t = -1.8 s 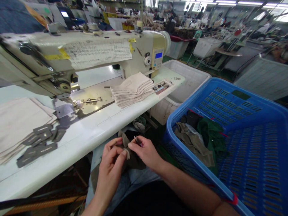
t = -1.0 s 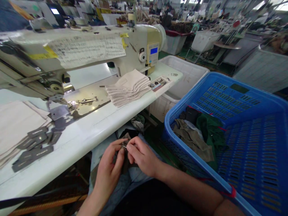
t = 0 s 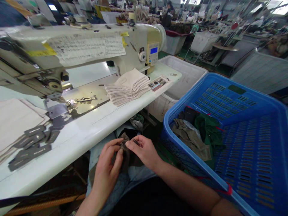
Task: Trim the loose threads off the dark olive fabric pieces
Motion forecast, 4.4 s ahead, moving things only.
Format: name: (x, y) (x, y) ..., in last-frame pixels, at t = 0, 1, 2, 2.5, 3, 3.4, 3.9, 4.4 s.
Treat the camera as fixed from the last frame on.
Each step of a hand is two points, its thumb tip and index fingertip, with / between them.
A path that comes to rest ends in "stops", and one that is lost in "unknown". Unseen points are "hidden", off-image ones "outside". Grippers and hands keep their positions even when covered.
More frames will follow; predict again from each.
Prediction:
small thread snips: (136, 142) (136, 133) (125, 146) (127, 152) (135, 135) (118, 147) (123, 145) (122, 146)
dark olive fabric piece: (125, 150) (123, 135) (121, 135) (111, 148) (118, 137) (114, 136) stops
small olive label patch: (123, 146) (120, 148) hidden hidden (117, 150) (115, 149) (118, 149) (118, 147)
left hand: (122, 150)/(124, 152) (120, 147)/(120, 150) (124, 151)/(125, 152) (126, 154)/(125, 159) (118, 147)/(116, 153) (116, 149)/(117, 153) (117, 149)/(120, 151) (120, 152)/(121, 150)
right hand: (125, 142)/(130, 146) (134, 136)/(134, 136) (124, 144)/(128, 147) (119, 153)/(122, 155) (129, 136)/(132, 140) (121, 150)/(116, 148) (122, 147)/(119, 146) (120, 146)/(122, 144)

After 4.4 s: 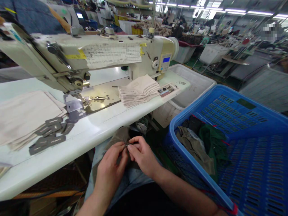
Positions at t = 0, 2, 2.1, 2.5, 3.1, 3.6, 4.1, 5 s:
small thread snips: (129, 145) (240, 139) (220, 138) (145, 155) (144, 148) (144, 143) (145, 145) (155, 135)
dark olive fabric piece: (122, 136) (231, 121) hidden hidden hidden hidden hidden hidden
small olive label patch: (126, 146) hidden (139, 145) (136, 157) (134, 144) (136, 141) (136, 141) (139, 145)
right hand: (128, 146)/(129, 144) (229, 133)/(229, 134) (207, 135)/(212, 135) (141, 155)/(133, 153) (146, 137)/(141, 133) (140, 144)/(137, 138) (140, 144)/(137, 139) (156, 131)/(153, 135)

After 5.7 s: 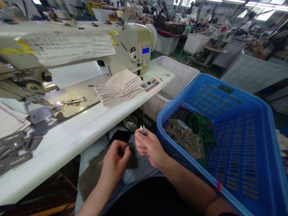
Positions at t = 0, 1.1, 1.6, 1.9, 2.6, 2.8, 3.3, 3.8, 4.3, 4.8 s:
small thread snips: (143, 130) hidden (138, 141) (148, 127) (143, 133) (136, 143) (138, 136) (144, 130) (146, 132) (149, 130)
small olive label patch: (129, 146) (124, 140) (125, 142) (123, 144) (124, 141) (126, 141) (124, 138) (132, 137) (133, 136) (137, 134)
left hand: (130, 147)/(127, 150) (127, 140)/(124, 141) (131, 144)/(128, 146) (128, 145)/(125, 149) (127, 141)/(124, 145) (130, 142)/(126, 146) (131, 141)/(127, 144) (131, 141)/(133, 140) (132, 140)/(132, 145) (137, 139)/(135, 140)
right hand: (137, 131)/(139, 136) (149, 128)/(145, 128) (129, 141)/(129, 144) (141, 126)/(142, 136) (139, 132)/(138, 135) (132, 142)/(127, 142) (132, 139)/(131, 140) (134, 132)/(134, 135) (136, 133)/(137, 137) (139, 130)/(140, 135)

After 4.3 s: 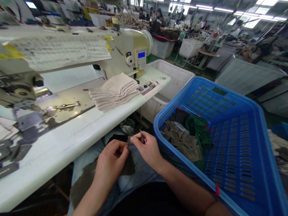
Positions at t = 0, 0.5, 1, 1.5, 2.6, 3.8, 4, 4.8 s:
small thread snips: (143, 137) (145, 134) (146, 133) (139, 144) (140, 147) (120, 156) (123, 153) (135, 143)
small olive label patch: (130, 141) (133, 138) (135, 136) (123, 145) hidden hidden hidden hidden
dark olive fabric piece with label: (108, 173) (108, 173) (108, 173) (108, 173) (108, 173) (110, 167) (112, 167) (106, 184)
left hand: (128, 146)/(129, 150) (133, 144)/(132, 145) (128, 144)/(130, 153) (125, 144)/(124, 147) (104, 152)/(110, 144) (98, 168)/(100, 158) (98, 163)/(101, 160) (100, 175)/(107, 169)
right hand: (132, 138)/(133, 142) (136, 135)/(136, 140) (136, 133)/(140, 140) (129, 145)/(128, 145) (131, 146)/(137, 155) (117, 158)/(116, 159) (119, 158)/(119, 153) (120, 149)/(125, 150)

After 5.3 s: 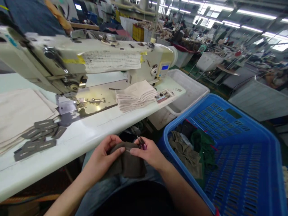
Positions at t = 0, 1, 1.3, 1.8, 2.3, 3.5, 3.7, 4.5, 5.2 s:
small thread snips: (141, 142) (124, 153) (127, 148) (132, 142) (134, 138) (129, 141) (126, 144) (125, 146) (126, 149)
dark olive fabric piece with label: (127, 161) (117, 168) (114, 171) (120, 157) (125, 154) (122, 159) (122, 160) (122, 160) (126, 162)
left hand: (124, 146)/(121, 144) (113, 166)/(113, 160) (112, 162)/(111, 160) (119, 144)/(118, 147) (123, 145)/(122, 145) (124, 144)/(124, 145) (125, 146)/(124, 148) (125, 147)/(126, 150) (124, 152)/(124, 153)
right hand: (128, 151)/(133, 149) (115, 156)/(116, 156) (112, 157)/(115, 153) (120, 147)/(123, 143) (122, 142)/(122, 134) (130, 142)/(128, 142) (127, 144)/(127, 150) (126, 146)/(126, 151) (125, 150)/(129, 153)

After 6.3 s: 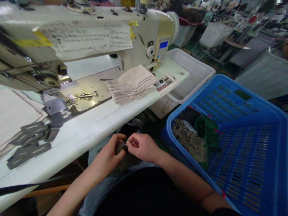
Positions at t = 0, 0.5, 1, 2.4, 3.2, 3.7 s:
small thread snips: (133, 143) (140, 138) (141, 134) (134, 132) (133, 143) (129, 140)
left hand: (124, 147)/(127, 137) (131, 144)/(130, 147) (131, 144)/(126, 153) (126, 140)/(122, 137) stops
right hand: (129, 145)/(129, 146) (132, 141)/(135, 144) (134, 140)/(136, 141) (132, 135)/(132, 135) (129, 137)/(131, 141) (127, 139)/(132, 140)

